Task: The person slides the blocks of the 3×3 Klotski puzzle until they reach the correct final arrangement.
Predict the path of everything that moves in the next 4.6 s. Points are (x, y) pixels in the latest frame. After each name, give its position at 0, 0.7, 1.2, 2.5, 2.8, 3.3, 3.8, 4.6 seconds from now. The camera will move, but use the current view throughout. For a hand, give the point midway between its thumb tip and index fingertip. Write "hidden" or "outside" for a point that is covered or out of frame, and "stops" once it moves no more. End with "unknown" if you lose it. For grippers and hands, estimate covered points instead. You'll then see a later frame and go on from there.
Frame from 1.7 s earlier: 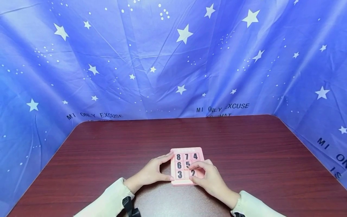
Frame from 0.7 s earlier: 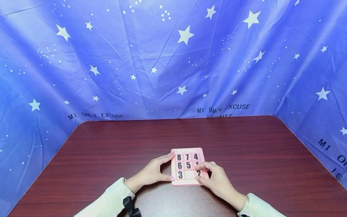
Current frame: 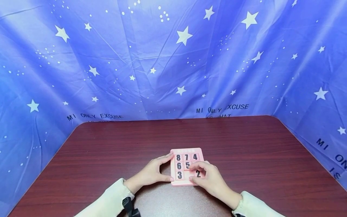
pink tile number 3: (179, 175) (179, 175) (180, 175) (182, 175) (186, 175) stops
right hand: (192, 175) (184, 176) (180, 176) (182, 176) (185, 176) (188, 176) (186, 170) (185, 167)

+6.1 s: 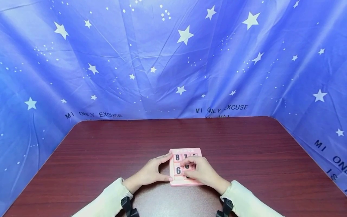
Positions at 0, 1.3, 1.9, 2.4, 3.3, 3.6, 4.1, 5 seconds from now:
right hand: (185, 171) (185, 175) (185, 167) (184, 158) (183, 157) (183, 157) (183, 159) (182, 164)

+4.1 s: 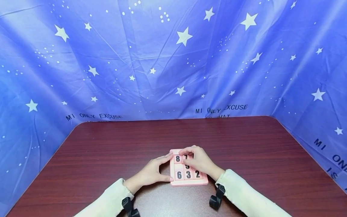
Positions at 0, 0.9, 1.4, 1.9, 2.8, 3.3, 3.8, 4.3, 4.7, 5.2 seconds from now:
pink tile number 8: (178, 159) (178, 164) stops
pink tile number 7: (186, 157) (186, 157) (186, 157) (186, 157) (186, 158) (183, 158) (179, 158) stops
right hand: (183, 159) (183, 164) (183, 165) (191, 158) (193, 158) (190, 158) (185, 157) (184, 158) (189, 157) (198, 157)

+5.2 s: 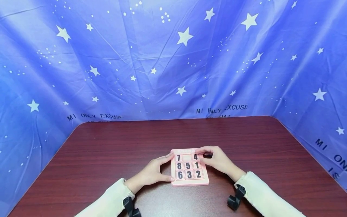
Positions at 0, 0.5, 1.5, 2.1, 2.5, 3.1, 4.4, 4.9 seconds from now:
pink tile number 4: (196, 157) (196, 157) (192, 157) (191, 157) (191, 157) (188, 157) stops
right hand: (199, 157) (202, 156) (199, 156) (198, 156) (197, 156) (193, 156) (198, 161) (200, 165)

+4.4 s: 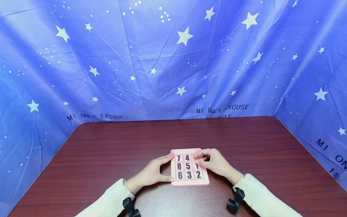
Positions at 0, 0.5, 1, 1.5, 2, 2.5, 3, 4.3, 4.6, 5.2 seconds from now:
pink tile number 1: (197, 166) (197, 165) (197, 166) (197, 164) (196, 160) stops
right hand: (198, 161) (200, 165) (201, 166) (201, 165) (200, 160) (199, 158) (200, 158) (203, 170) (204, 175) (204, 175)

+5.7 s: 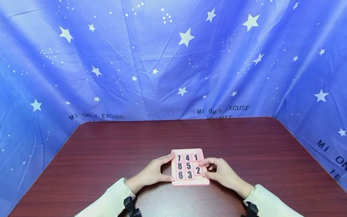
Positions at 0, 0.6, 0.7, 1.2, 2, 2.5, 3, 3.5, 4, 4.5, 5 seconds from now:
pink tile number 3: (190, 175) (190, 175) (190, 175) (190, 175) (190, 175) (190, 175) (190, 175) (192, 175) (197, 175) stops
right hand: (203, 171) (201, 167) (201, 166) (198, 168) (190, 176) (189, 176) (189, 177) (191, 177) (196, 176) (198, 176) (194, 176)

